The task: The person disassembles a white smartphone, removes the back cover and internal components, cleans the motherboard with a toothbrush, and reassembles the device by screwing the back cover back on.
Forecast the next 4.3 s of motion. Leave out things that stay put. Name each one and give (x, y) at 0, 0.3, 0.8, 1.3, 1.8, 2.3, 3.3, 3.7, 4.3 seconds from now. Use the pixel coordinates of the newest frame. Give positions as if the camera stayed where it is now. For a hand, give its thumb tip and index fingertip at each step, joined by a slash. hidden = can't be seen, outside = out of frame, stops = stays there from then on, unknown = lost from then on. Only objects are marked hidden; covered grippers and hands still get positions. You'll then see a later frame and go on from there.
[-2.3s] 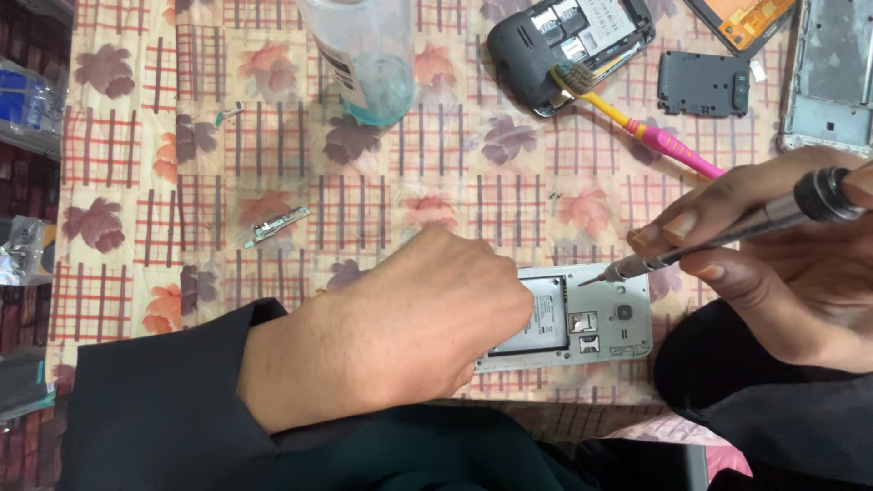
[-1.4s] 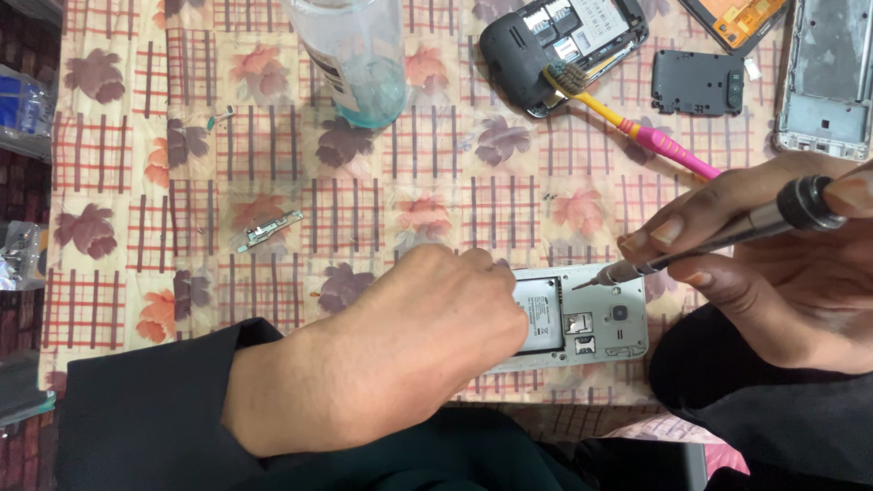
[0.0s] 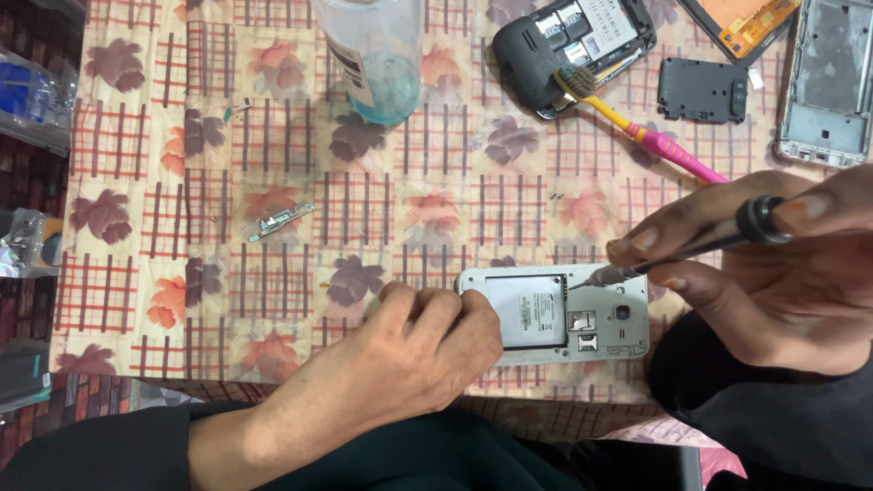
silver precision screwdriver: (678, 251) (614, 263) (673, 208) (615, 259) (497, 284) (502, 300) (496, 308) stops
left hand: (452, 344)/(454, 310) (474, 340)/(478, 317) (505, 199)/(533, 168) (476, 264)/(480, 240) (468, 262)/(477, 257) (468, 275)/(486, 258) (464, 273)/(482, 256) (467, 275)/(482, 256) (465, 284)/(481, 259)
right hand: (680, 276)/(739, 203) (629, 287)/(695, 228) (670, 213)/(720, 160) (620, 255)/(703, 192) (508, 308)/(546, 240) (527, 332)/(520, 294) (528, 341)/(521, 299) (541, 315)/(531, 298) (516, 330)/(525, 300)

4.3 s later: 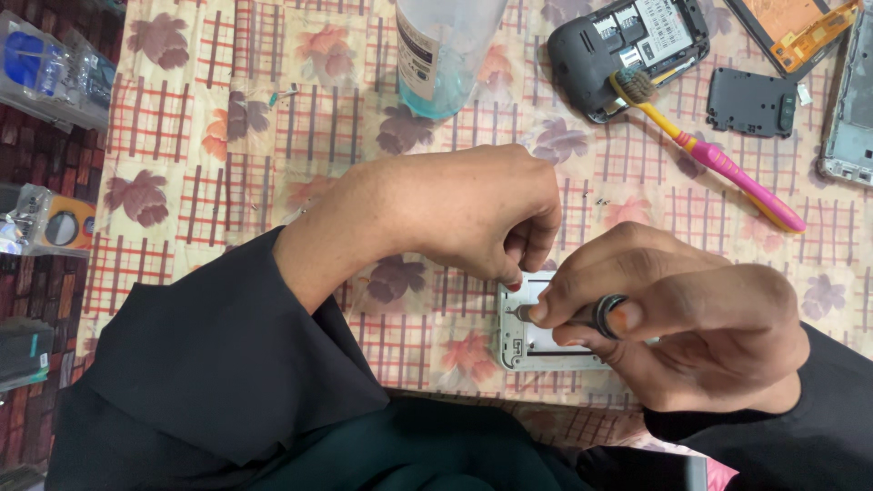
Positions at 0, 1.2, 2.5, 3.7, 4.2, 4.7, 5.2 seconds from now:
right hand: (584, 339)/(625, 310) (601, 333)/(623, 306) (601, 346)/(619, 334) (600, 343)/(631, 334) (597, 346)/(637, 313) (581, 354)/(628, 320) (578, 353)/(630, 324)

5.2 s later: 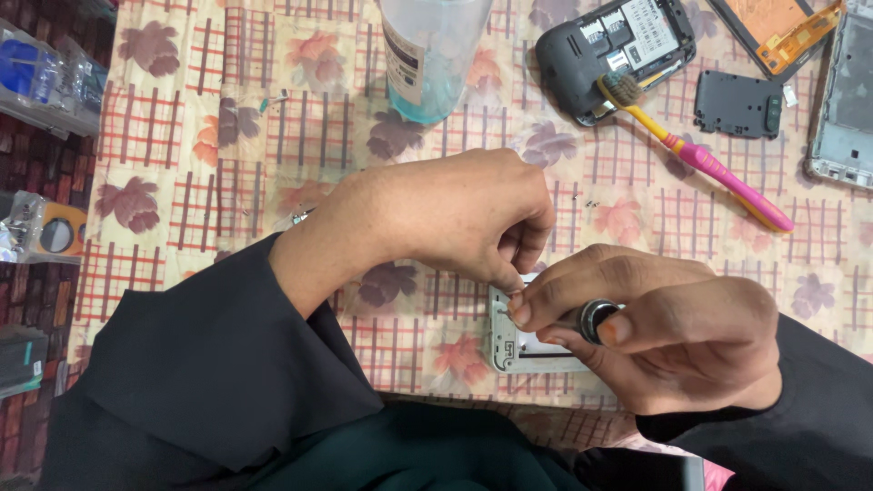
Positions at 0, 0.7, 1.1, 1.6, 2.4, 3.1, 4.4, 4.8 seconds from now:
silver precision screwdriver: (573, 318) (633, 300) (705, 270) (702, 354) (651, 347) (703, 369) (690, 391) (690, 372)
left hand: (512, 292)/(517, 257) (491, 273)/(494, 251) (507, 379)/(517, 280) (528, 376)/(549, 314) (552, 387)/(559, 342) (559, 374)/(561, 342) (559, 361)/(560, 343) (555, 379)/(583, 329)
right hand: (568, 351)/(615, 321) (657, 317)/(750, 275) (719, 264)/(788, 196) (684, 380)/(643, 341) (655, 389)/(623, 336) (619, 369)/(626, 329) (608, 359)/(633, 335) (623, 365)/(637, 350)

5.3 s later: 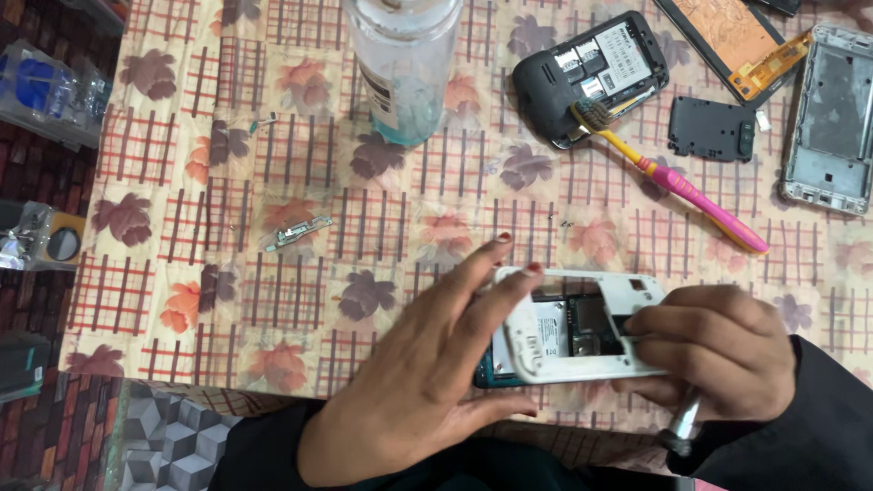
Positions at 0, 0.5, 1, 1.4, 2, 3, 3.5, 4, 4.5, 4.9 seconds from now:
silver precision screwdriver: (701, 382) (701, 366) (688, 381) (678, 376) (710, 392) (778, 233) (820, 284) (766, 297) (761, 299) (648, 373)
white phone back frame: (587, 325) (573, 323) (572, 329) (592, 328) (627, 323) (775, 155) (757, 172) stops
smartphone body with white label: (559, 338) (558, 338) (558, 338) (558, 338) (558, 338) (546, 335) (538, 341) stops
teal L-shaped circuit board: (483, 371) (483, 371) (483, 371) (483, 371) (483, 371) (483, 371) (475, 379) (480, 356) (464, 364) (476, 335)
left hand: (529, 417)/(522, 269) (424, 343)/(458, 283) (453, 327)/(461, 292) (442, 301)/(459, 281) (552, 210)/(539, 189) (487, 390)/(480, 316) (473, 393)/(464, 325) (478, 367)/(472, 341) (435, 374)/(462, 339) (436, 352)/(473, 319)
right hand: (616, 371)/(642, 346) (643, 346)/(643, 334) (614, 383)/(629, 352) (616, 369)/(616, 347) (613, 384)/(644, 365) (720, 207)/(778, 219) (863, 251)/(788, 254) (765, 290)/(690, 294) (742, 303)/(687, 295) (648, 405)/(612, 382)

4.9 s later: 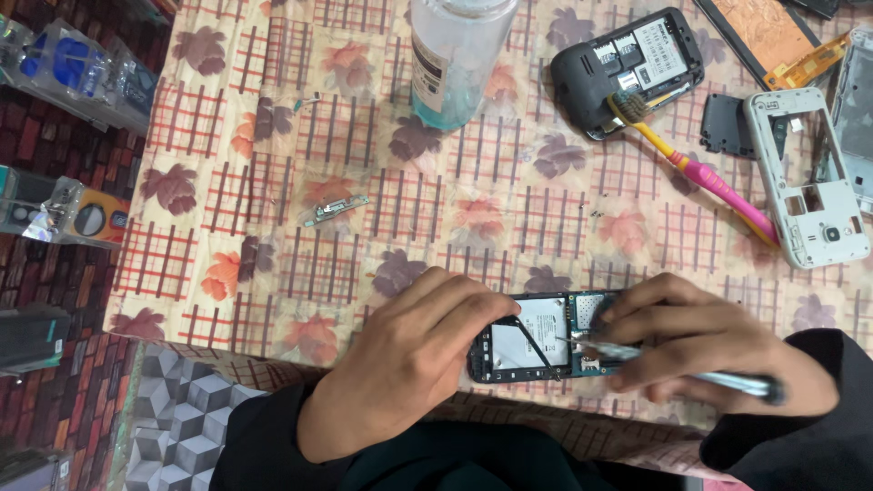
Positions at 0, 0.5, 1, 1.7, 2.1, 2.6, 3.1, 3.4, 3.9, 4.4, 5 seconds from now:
silver precision screwdriver: (671, 367) (693, 340) (662, 317) (641, 354) (774, 328) (725, 258) (701, 239) (687, 229) stops
smartphone body with white label: (552, 336) (552, 339) (550, 342) (565, 350) (568, 349) (546, 351) (548, 341) (548, 337) (540, 329) stops
teal L-shaped circuit board: (507, 321) (433, 289) (445, 308) (435, 291) stops
teal motherboard with metal shields: (593, 330) (593, 330) (597, 334) (614, 352) (638, 327) (668, 297) (668, 277) stops
pink and yellow toothbrush: (698, 172) (698, 172) (698, 172) (698, 172) (698, 172) (698, 172) (695, 168) (698, 169) (757, 267) (672, 303) (673, 292)
left hand: (459, 339)/(499, 307) (418, 302)/(447, 285) (454, 337)/(444, 294) (542, 395)/(551, 358) (540, 396)/(551, 358) (513, 400)/(527, 356) (506, 382)/(530, 349) (508, 379)/(530, 346) (500, 367)/(514, 339) stops
right hand: (670, 399)/(631, 376) (677, 354)/(636, 349) (608, 389)/(626, 327) (620, 406)/(626, 354) (663, 396)/(746, 352) (654, 332)/(696, 276) (749, 234)/(738, 207) (707, 216)/(725, 182) (738, 267)/(719, 254) (708, 307)/(688, 297) (718, 303)/(701, 275)

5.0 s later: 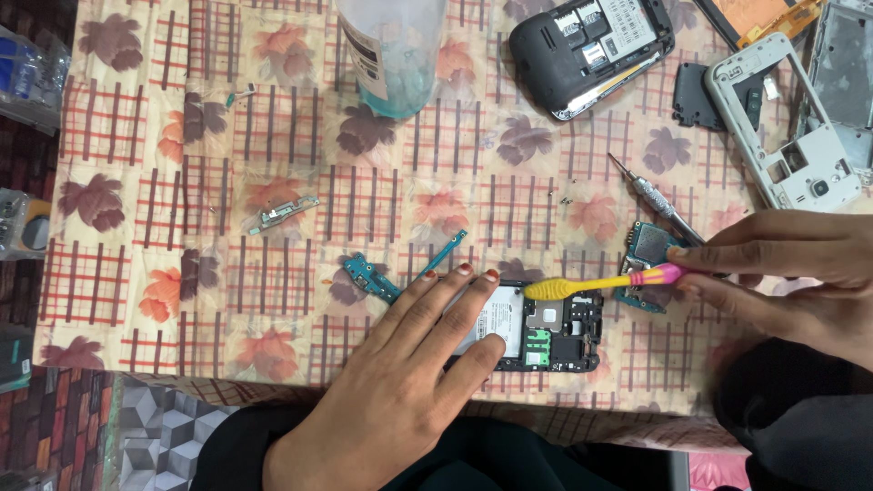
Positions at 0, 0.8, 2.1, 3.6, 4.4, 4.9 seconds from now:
pink and yellow toothbrush: (657, 276) (715, 285) (701, 316) (670, 326) (686, 335) (683, 334)
left hand: (476, 373)/(490, 342) (472, 372)/(489, 338) (474, 369)/(492, 339) (482, 391)/(512, 353) (472, 378)/(510, 350) (476, 378)/(511, 349)
right hand: (704, 285)/(686, 255) (747, 310)/(708, 276) (721, 319)/(696, 289) (708, 336)/(687, 318) (726, 349)/(715, 330) (717, 352)/(697, 326)

